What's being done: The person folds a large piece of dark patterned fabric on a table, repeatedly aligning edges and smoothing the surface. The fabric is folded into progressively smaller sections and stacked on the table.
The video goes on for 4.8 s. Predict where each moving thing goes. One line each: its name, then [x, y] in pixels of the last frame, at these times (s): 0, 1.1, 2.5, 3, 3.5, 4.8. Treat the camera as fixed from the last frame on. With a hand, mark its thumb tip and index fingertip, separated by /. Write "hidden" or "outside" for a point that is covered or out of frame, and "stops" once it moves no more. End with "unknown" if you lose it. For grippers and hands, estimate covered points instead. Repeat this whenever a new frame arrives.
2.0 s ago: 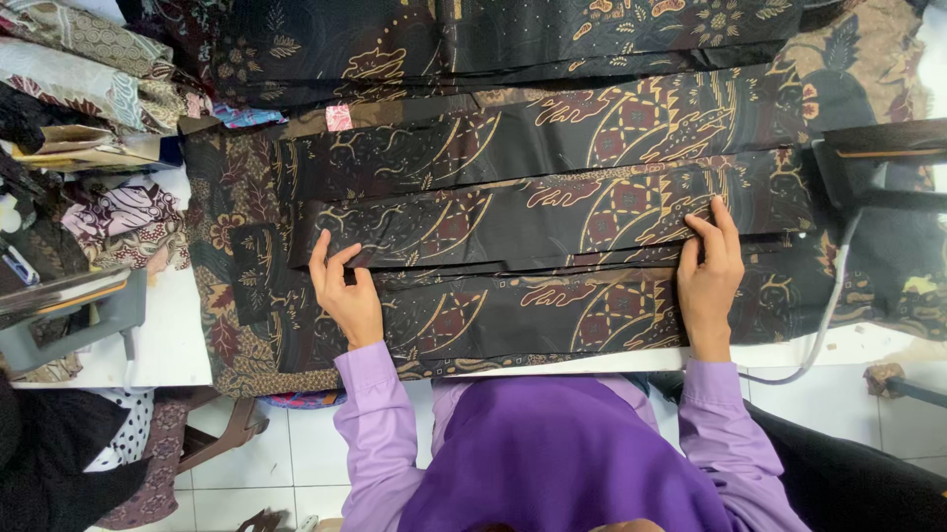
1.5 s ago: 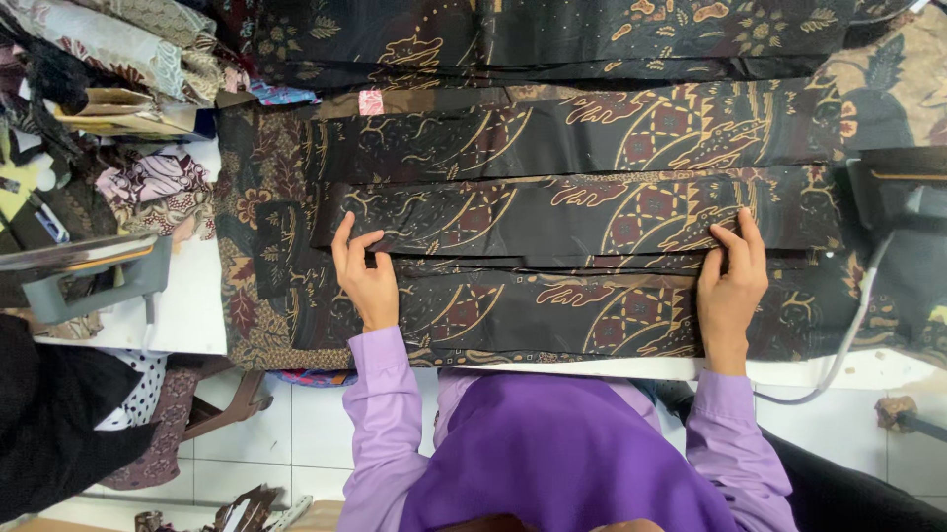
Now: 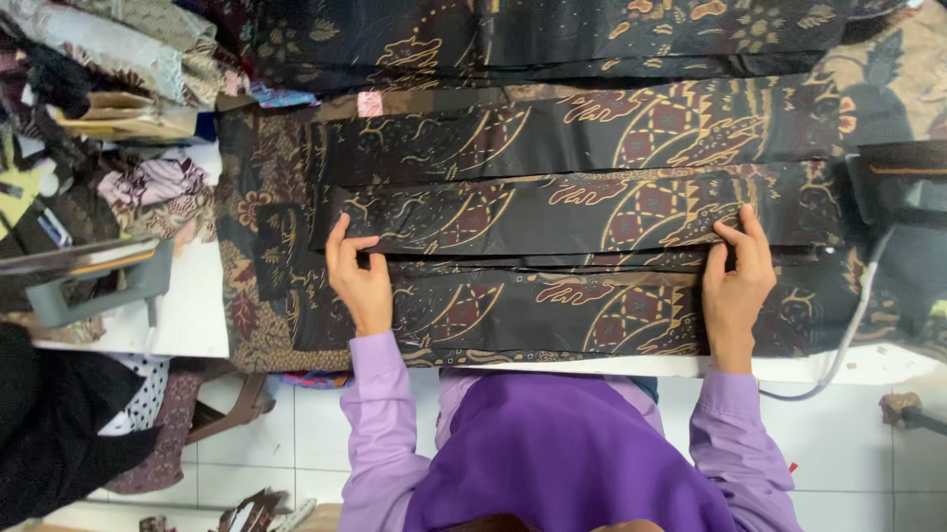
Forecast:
dark batik fabric strip: [577, 216] [565, 123] [565, 119] [562, 116] [560, 117] [552, 121]
left hand: [372, 252]/[373, 243] [384, 179]/[375, 156] [368, 133]/[361, 134] [360, 136]/[364, 138] [398, 178]/[373, 152] [408, 176]/[379, 143]
right hand: [723, 243]/[721, 226] [714, 144]/[717, 116] [696, 150]/[709, 118] [712, 118]/[717, 112] [672, 153]/[703, 99] [626, 136]/[622, 120]

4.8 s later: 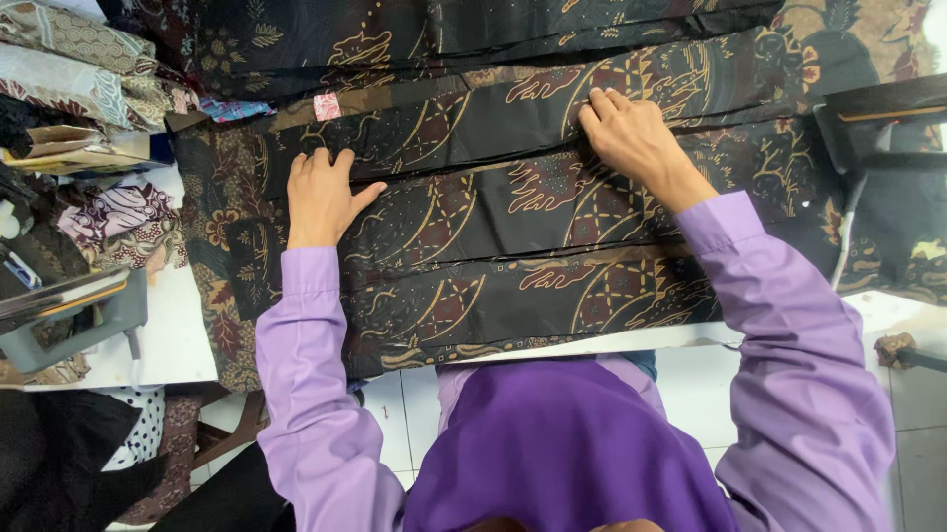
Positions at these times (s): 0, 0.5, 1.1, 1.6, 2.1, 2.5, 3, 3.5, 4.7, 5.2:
left hand: [381, 187]/[347, 157] [361, 188]/[342, 154] [345, 183]/[339, 153] [345, 180]/[336, 151] [343, 182]/[336, 158] [372, 221]/[356, 199] [377, 213]/[353, 204] [370, 203]/[368, 197] [529, 220]/[509, 185] [541, 232]/[528, 197]
right hand: [598, 124]/[593, 108] [600, 132]/[591, 112] [596, 118]/[589, 111] [604, 128]/[589, 107] [637, 129]/[625, 106] [620, 199]/[631, 156] [627, 201]/[643, 152] [623, 206]/[637, 151] [661, 228]/[669, 215] [541, 312]/[527, 280]

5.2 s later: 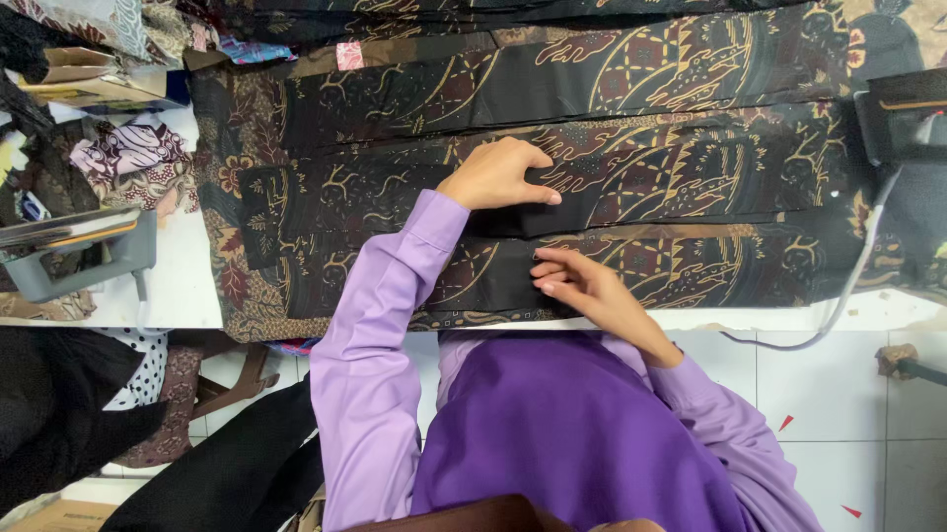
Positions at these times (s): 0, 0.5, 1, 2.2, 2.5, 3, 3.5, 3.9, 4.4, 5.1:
dark batik fabric strip: [550, 180] [548, 181] [541, 185] [556, 186] [555, 187] [553, 194] [544, 215] [555, 216] [583, 214] [568, 176]
left hand: [556, 203]/[546, 167] [542, 200]/[536, 166] [530, 197]/[520, 173] [494, 192]/[484, 181] [484, 186]/[476, 183] [479, 190]/[473, 187] [452, 243]/[452, 206] [423, 244]/[426, 207] [351, 233]/[341, 208] [308, 186]/[302, 174]
right hand: [549, 287]/[538, 253] [545, 283]/[538, 239] [561, 261]/[549, 227] [726, 236]/[733, 221] [603, 271]/[586, 244] [540, 282]/[523, 247] [619, 208]/[603, 193] [731, 201]/[718, 182] [849, 218]/[833, 192] [832, 172]/[830, 148]

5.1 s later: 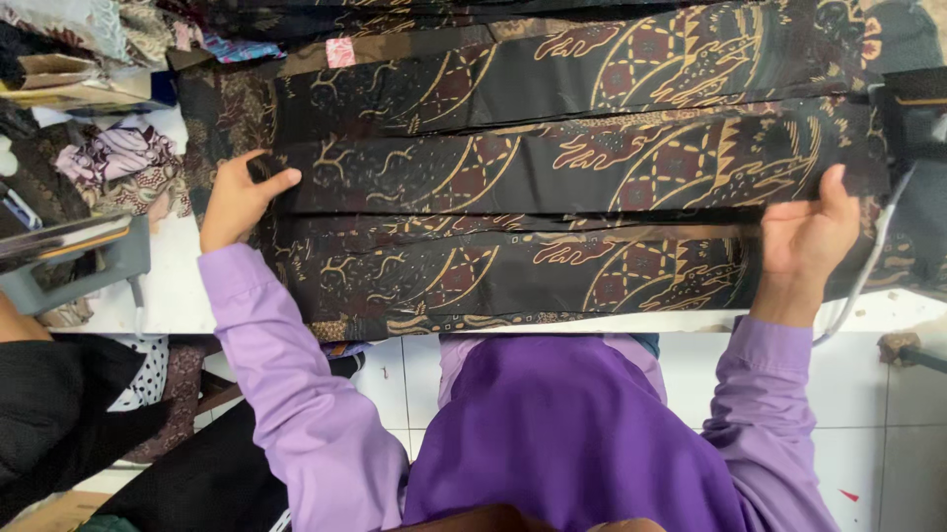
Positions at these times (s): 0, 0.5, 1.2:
dark batik fabric strip: [567, 168] [563, 152] [560, 132]
left hand: [298, 178]/[292, 165] [290, 170]/[285, 156] [284, 153]/[279, 140]
right hand: [840, 166]/[838, 140] [837, 141]/[830, 116] [839, 108]/[827, 84]

